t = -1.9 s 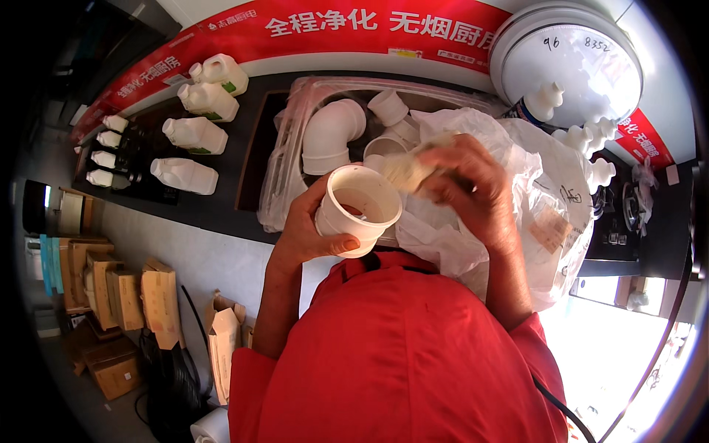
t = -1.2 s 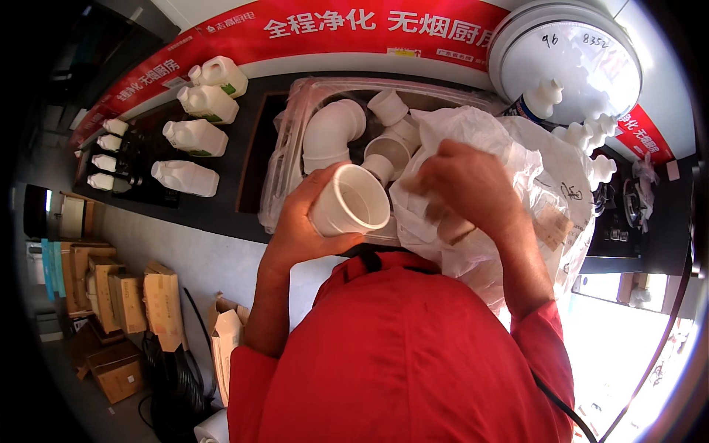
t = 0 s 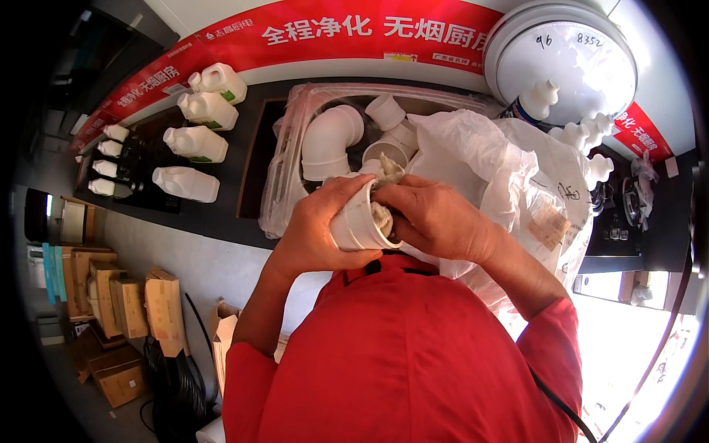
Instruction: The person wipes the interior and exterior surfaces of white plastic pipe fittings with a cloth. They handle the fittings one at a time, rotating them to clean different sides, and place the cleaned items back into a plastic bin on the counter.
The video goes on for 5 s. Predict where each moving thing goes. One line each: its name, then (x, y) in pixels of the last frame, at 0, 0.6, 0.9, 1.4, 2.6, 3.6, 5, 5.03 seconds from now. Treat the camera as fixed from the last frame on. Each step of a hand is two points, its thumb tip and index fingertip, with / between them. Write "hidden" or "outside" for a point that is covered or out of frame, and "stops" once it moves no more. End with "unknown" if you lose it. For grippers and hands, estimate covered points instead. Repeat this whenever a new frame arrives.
white plastic pipe coupling: (360, 218) (367, 195) (363, 186) (372, 198) (363, 178) (331, 188) (344, 196) (344, 196)
beige cleaning cloth: (383, 197) (397, 187) (399, 179) hidden hidden (439, 183) (436, 155) (436, 157)
left hand: (376, 251)/(373, 178) (380, 220)/(369, 154) (335, 193)/(352, 167) (364, 218)/(351, 156) (344, 191)/(370, 159) (360, 220)/(320, 159) (363, 230)/(340, 170) (363, 231)/(340, 171)
right hand: (394, 223)/(386, 205) (389, 220)/(377, 200) (384, 225)/(380, 180) (382, 244)/(368, 204) (364, 216)/(364, 179) (474, 158)/(458, 149) (445, 165)/(438, 129) (444, 166)/(437, 129)

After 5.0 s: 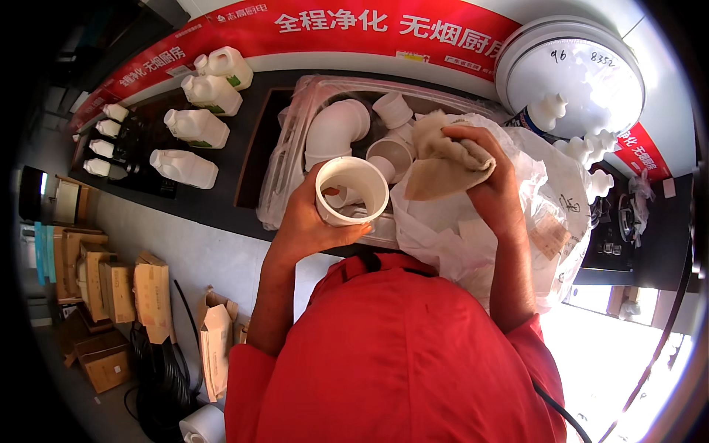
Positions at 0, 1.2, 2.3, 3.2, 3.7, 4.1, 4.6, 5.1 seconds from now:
white plastic pipe coupling: (351, 192) (363, 203) (358, 189) (353, 179) (355, 190) (360, 191) (362, 190) (365, 177)
beige cleaning cloth: (446, 159) (395, 180) (400, 147) (407, 176) (406, 204) (389, 218) (387, 213) (395, 203)
left hand: (368, 229)/(349, 166) (344, 184)/(371, 175) (336, 183)/(357, 164) (299, 166)/(362, 155) (339, 190)/(346, 155) (328, 171)/(361, 161) (326, 172)/(355, 167) (340, 179)/(338, 147)
right hand: (454, 168)/(450, 132) (391, 192)/(390, 158) (390, 195)/(380, 181) (399, 187)/(419, 175) (400, 185)/(395, 172) (377, 245)/(383, 198) (373, 240)/(381, 185) (382, 205)/(381, 169)

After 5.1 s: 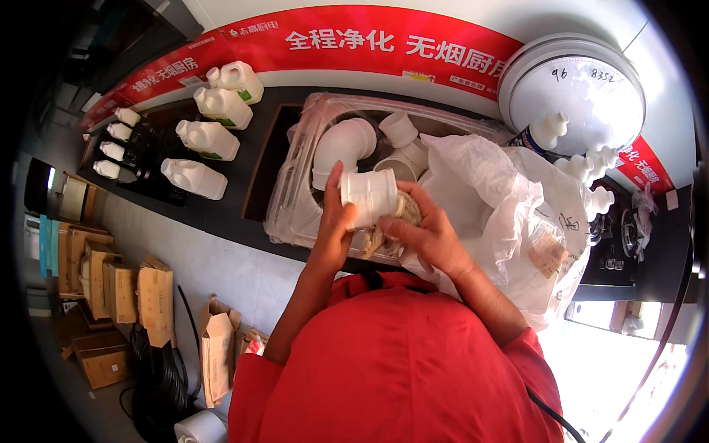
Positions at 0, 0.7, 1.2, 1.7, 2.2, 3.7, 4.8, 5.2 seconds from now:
white plastic pipe coupling: (369, 196) (370, 194) (333, 183) (349, 193) (372, 201) (357, 203) (338, 193) (342, 195)
beige cleaning cloth: (397, 221) (384, 235) (418, 192) (400, 204) hidden (409, 223) (387, 240) (440, 184)
left hand: (345, 198)/(344, 166) (363, 208)/(352, 160) (290, 176)/(330, 158) (315, 175)/(359, 166) (361, 197)/(368, 175) (309, 185)/(370, 183) (310, 190)/(327, 168) (295, 183)/(351, 180)
right hand: (384, 223)/(384, 189) (381, 236)/(377, 197) (435, 211)/(430, 177) (422, 225)/(425, 180) (405, 227)/(392, 219) (408, 220)/(406, 203) (397, 221)/(413, 220) (460, 177)/(461, 152)

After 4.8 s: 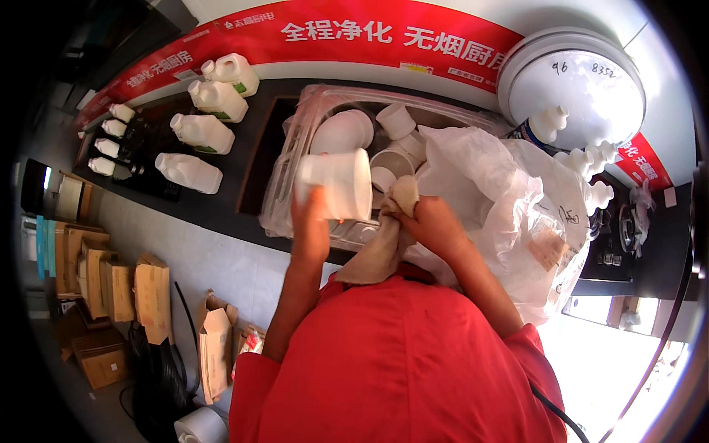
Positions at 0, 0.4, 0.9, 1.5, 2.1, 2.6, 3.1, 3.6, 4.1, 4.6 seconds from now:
white plastic pipe coupling: (336, 185) (339, 187) (357, 203) (373, 213) (377, 198) (382, 195) (283, 193) (283, 206) (328, 166) (373, 156)
beige cleaning cloth: (385, 233) (441, 176) (401, 201) (427, 209) (406, 219) (417, 215) (418, 256) (425, 277) (426, 277) (434, 263)
left hand: (307, 182)/(324, 160) (291, 175)/(348, 172) (342, 201)/(365, 186) (368, 229)/(357, 163) (351, 184)/(374, 178) (349, 188)/(377, 174) (242, 194)/(275, 174) (259, 203)/(270, 191) (328, 165)/(310, 153) (383, 161)/(357, 135)
right hand: (396, 213)/(411, 213) (461, 168)/(461, 144) (385, 240)/(374, 207) (400, 224)/(380, 200) (375, 239)/(370, 209) (384, 227)/(371, 198) (445, 260)/(445, 222) (439, 289)/(439, 251) (431, 296)/(431, 258) (435, 285)/(434, 250)

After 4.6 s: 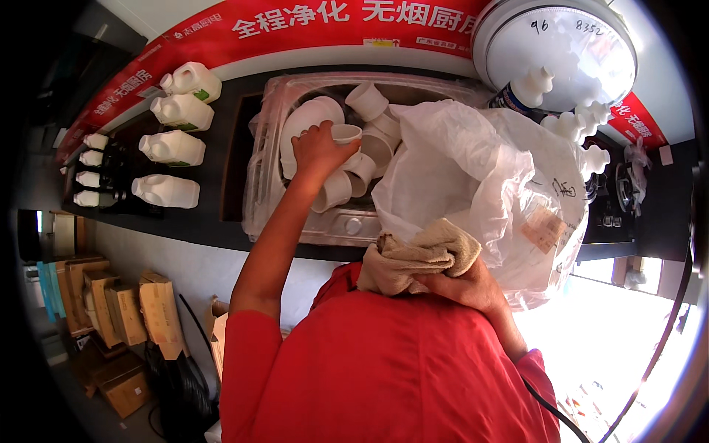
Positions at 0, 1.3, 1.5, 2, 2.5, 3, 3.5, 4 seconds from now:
beige cleaning cloth: (419, 257) (540, 200) (533, 199) (518, 182) (407, 192) (411, 197) (405, 239) (444, 144)
white plastic pipe coupling: hidden (466, 227) (465, 220) (400, 171) (369, 198) (365, 189) (374, 220) (356, 202)
left hand: (357, 147)/(327, 123) (448, 240)/(453, 226) (460, 219)/(459, 208) (386, 172)/(384, 152) (372, 188)/(370, 159) (378, 209)/(388, 185) (328, 211)/(333, 176) (331, 195)/(331, 161)
right hand: (422, 280)/(417, 243) (590, 196)/(573, 162) (583, 195)/(564, 159) (559, 182)/(542, 158) (399, 219)/(403, 169) (408, 193)/(397, 167) (390, 209)/(395, 203) (441, 153)/(442, 119)

